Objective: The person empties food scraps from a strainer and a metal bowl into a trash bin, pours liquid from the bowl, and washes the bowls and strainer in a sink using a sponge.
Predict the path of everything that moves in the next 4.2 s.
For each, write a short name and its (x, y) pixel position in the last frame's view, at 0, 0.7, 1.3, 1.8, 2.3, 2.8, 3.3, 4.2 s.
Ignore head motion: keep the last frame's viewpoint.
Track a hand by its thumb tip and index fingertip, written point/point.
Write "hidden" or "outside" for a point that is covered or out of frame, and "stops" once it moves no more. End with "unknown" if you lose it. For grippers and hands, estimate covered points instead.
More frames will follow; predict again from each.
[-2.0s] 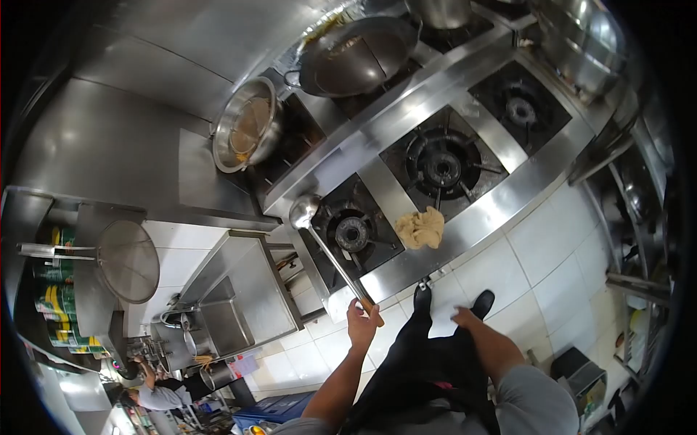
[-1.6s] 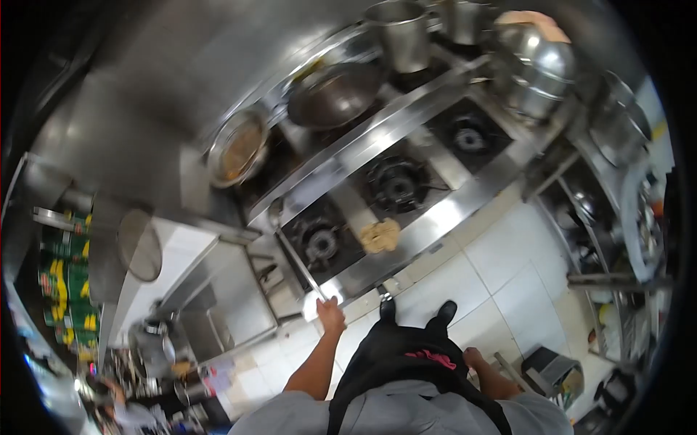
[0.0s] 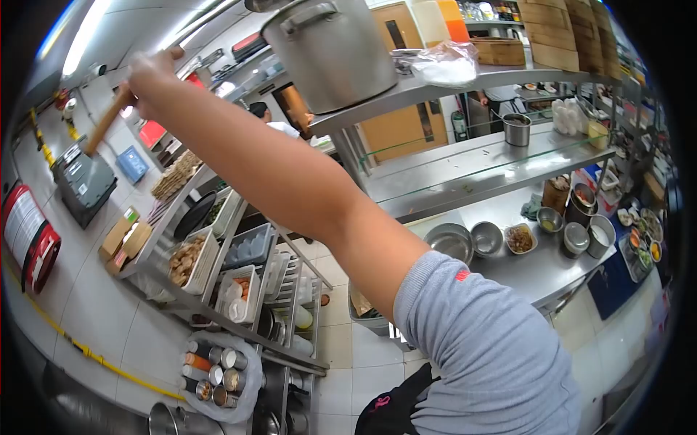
green cloth: hidden hidden (419, 323) outside outside outside hidden outside
left hand: (354, 415)/(339, 414) (365, 410)/(361, 409) outside outside unknown
right hand: (142, 49)/(148, 60) (188, 61)/(169, 77) (420, 325)/(411, 317) outside (377, 397)/(371, 396) outside unknown

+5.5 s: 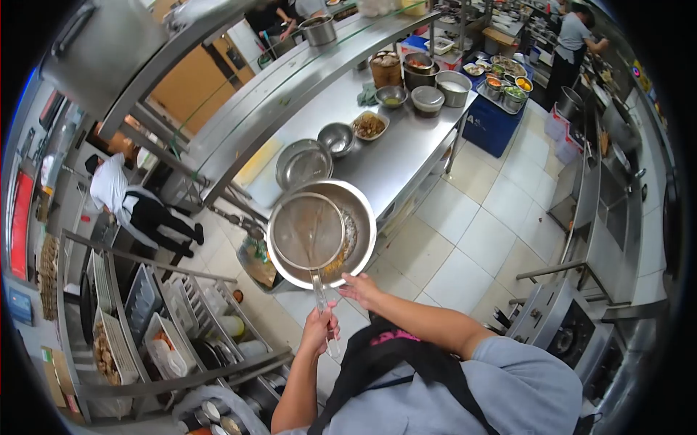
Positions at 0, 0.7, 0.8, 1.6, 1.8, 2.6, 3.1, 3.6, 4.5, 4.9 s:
mesh strainer with metal handle: (308, 231) (320, 211) (322, 208) (320, 215) (324, 222) (313, 242) (313, 242) (307, 248) (344, 237) (341, 233)
perforated steel colander bowl: (325, 234) (311, 219) (313, 214) (323, 229) (322, 230) (315, 245) (315, 244) (319, 243) (333, 248) (331, 238)
large steel mixing bowl with oil: (325, 234) (309, 221) (311, 217) (322, 231) (323, 232) hidden hidden hidden hidden hidden
left hand: (329, 307)/(333, 304) (382, 142)/(382, 143) (378, 139)/(378, 141) (374, 192)/(375, 185) (332, 270)/(321, 258) (314, 325)/(319, 317) (299, 328)/(305, 322) (343, 305)/(353, 300) (364, 334)/(363, 323) (358, 330)/(356, 320)
right hand: (342, 275)/(346, 273) (359, 262)/(357, 262) (361, 258)/(359, 259) (356, 267)/(354, 271) (350, 269)/(351, 267) (360, 267)/(362, 258) (360, 266)/(359, 261) (365, 259)/(364, 255) (382, 255)/(381, 249) (375, 248)/(375, 242)

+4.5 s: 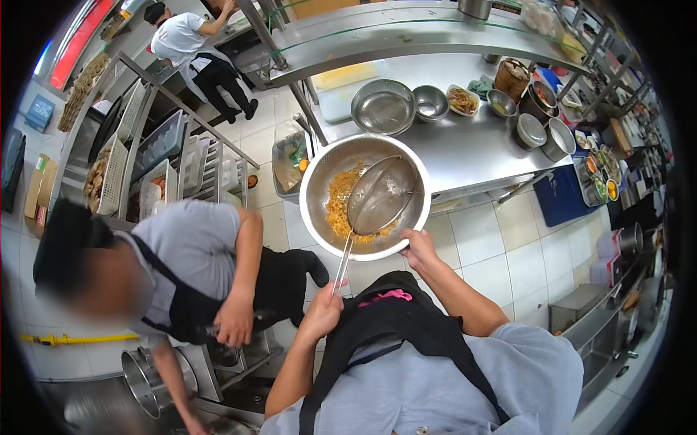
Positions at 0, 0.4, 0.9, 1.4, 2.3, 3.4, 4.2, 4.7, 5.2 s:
mesh strainer with metal handle: (381, 195) (381, 189) (388, 172) (361, 163) (374, 189) (366, 160) (377, 159) (353, 159) (360, 172)
perforated steel colander bowl: (365, 197) (368, 186) (375, 177) (377, 176) (373, 175) (369, 175) (366, 175) stops
left hand: (337, 292)/(343, 282) (335, 286)/(340, 275) (357, 266)/(361, 259) (318, 250)/(322, 243) (276, 222)/(283, 218) (332, 249)/(333, 234) (346, 250)/(347, 236) (338, 242)/(341, 228) (340, 252)/(352, 254)
right hand: (402, 233)/(404, 227) (400, 223)/(403, 217) (391, 221)/(394, 217) (395, 219)/(397, 214) (404, 212)/(406, 205) (389, 219)/(394, 212) (385, 220)/(388, 213) (381, 220)/(381, 216) (378, 220)/(375, 219)

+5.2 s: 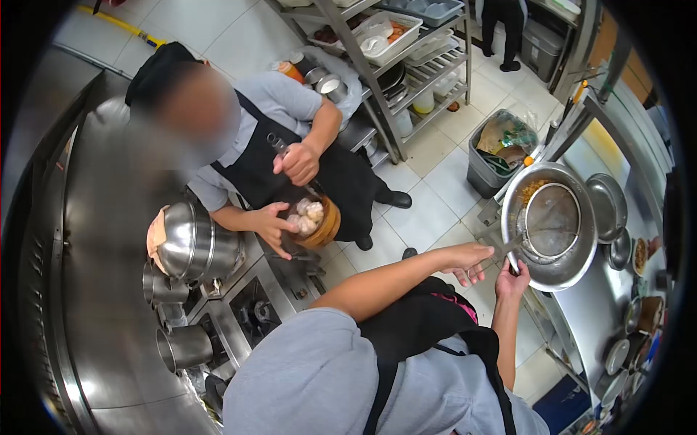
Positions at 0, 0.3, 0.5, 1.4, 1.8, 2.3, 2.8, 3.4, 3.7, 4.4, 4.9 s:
mesh strainer with metal handle: (551, 221) (551, 221) (552, 220) (555, 222) (556, 220) (566, 225) hidden hidden hidden hidden hidden
perforated steel colander bowl: (549, 226) (549, 226) (550, 226) (559, 227) (561, 227) (570, 231) (573, 275) hidden hidden hidden hidden
domed steel steamer lid: (174, 240) (174, 240) (174, 240) (173, 235) (163, 239) (177, 230) stops
peach-colored cloth: (156, 238) (156, 238) (156, 238) (153, 221) (144, 238) (163, 205) (164, 227) stops
left hand: (492, 251)/(490, 259) (453, 251)/(453, 256) (387, 276)/(385, 274) (154, 228)/(150, 230) (140, 236)/(142, 238) (165, 203)/(164, 206) (278, 231)/(275, 232) stops
right hand: (520, 261)/(519, 257) (520, 261)/(518, 257) (522, 261)/(518, 258) (534, 264)/(534, 262) (543, 259)/(541, 257) (553, 273)/(549, 269) (567, 294)/(565, 286) (556, 288)/(553, 280) stops

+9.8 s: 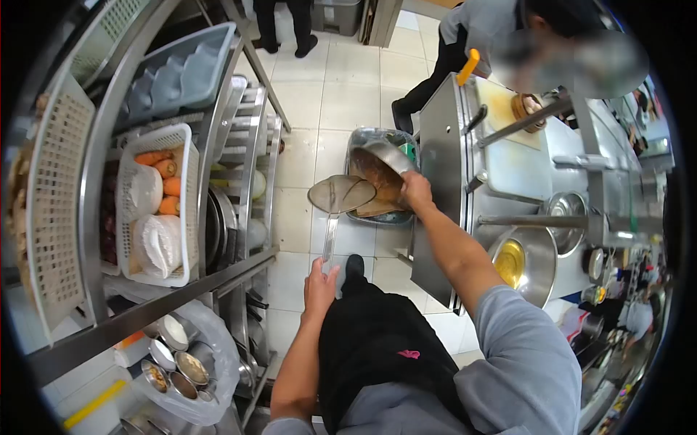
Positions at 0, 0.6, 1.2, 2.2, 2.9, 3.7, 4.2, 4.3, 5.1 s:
mesh strainer with metal handle: (341, 194) (378, 178) (382, 174) (388, 144) (352, 173) (384, 164) (507, 359) (520, 371) (536, 398)
perforated steel colander bowl: (383, 172) (395, 160) (391, 159) (397, 162) (388, 145) (400, 177) (505, 357) (521, 366) (537, 396)
large steel mixing bowl with oil: (521, 264) (521, 264) (521, 264) (521, 264) (521, 264) (521, 264) (521, 264) (515, 271) (455, 335)
left hand: (336, 268)/(325, 261) (354, 234)/(349, 221) (355, 222)/(352, 210) (356, 211)/(355, 194) (351, 212)/(350, 196) (308, 288)/(315, 266) (392, 363)/(409, 368) (458, 353)/(456, 338) (415, 370)/(415, 364)
right hand: (407, 183)/(403, 179) (420, 152)/(416, 144) (416, 160)/(413, 156) (417, 147)/(415, 142) (405, 152)/(403, 148) (437, 228)/(439, 221) (500, 395)/(509, 384) (509, 409)/(517, 399) (508, 429)/(510, 427)

